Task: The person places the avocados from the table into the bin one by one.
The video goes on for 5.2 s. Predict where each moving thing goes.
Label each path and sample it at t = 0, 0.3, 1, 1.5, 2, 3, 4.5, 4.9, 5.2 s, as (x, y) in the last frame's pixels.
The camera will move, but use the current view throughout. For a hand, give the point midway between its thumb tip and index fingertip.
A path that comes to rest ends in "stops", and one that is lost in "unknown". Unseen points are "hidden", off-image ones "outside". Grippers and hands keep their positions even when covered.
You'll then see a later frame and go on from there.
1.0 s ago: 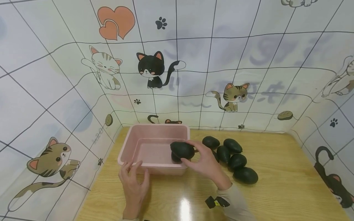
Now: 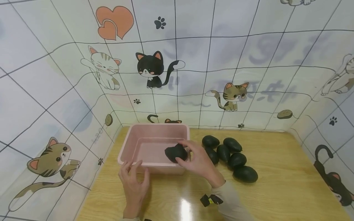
dark green avocado: (175, 154) (162, 158) stops
right hand: (179, 151) (186, 151) (194, 154) (195, 156) (197, 158) (202, 161) (208, 167) (210, 168) (212, 169)

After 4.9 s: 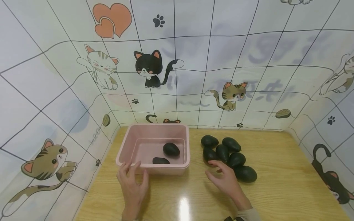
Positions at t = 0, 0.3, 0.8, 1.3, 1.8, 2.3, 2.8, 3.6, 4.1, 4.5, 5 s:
right hand: (210, 168) (211, 169) (215, 170) (221, 171) (226, 171) (230, 171) (234, 171) (240, 170) (246, 170) (249, 171) (251, 172)

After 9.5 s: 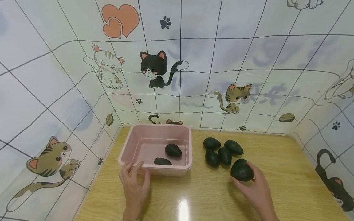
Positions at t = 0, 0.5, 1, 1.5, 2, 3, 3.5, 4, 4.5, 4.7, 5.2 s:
dark green avocado: (243, 173) (240, 171) (236, 169) (233, 168) (232, 167) (227, 163) (222, 161) (218, 159) (213, 158) (212, 158) (207, 157)
right hand: (242, 170) (239, 168) (235, 167) (232, 166) (231, 164) (226, 162) (222, 160) (218, 159) (212, 157) (210, 156) (206, 156)

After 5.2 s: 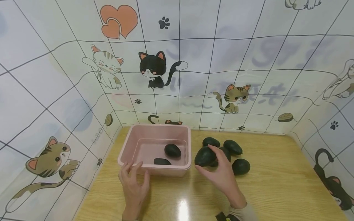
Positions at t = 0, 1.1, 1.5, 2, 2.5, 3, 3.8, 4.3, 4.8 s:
dark green avocado: (206, 157) (194, 155) (191, 153) (185, 152) (180, 152) (177, 156) (167, 163) stops
right hand: (205, 156) (193, 154) (189, 154) (182, 153) (177, 152) (177, 151) (181, 151) (185, 151) (194, 152)

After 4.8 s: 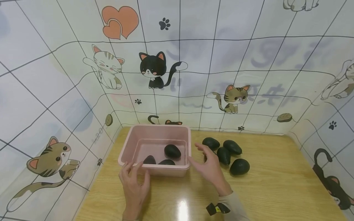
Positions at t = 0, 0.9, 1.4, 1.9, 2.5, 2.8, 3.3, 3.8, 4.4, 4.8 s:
right hand: (194, 151) (208, 154) (214, 156) (219, 157) (224, 159) (226, 161) (232, 162) (237, 163) (246, 165) (247, 165)

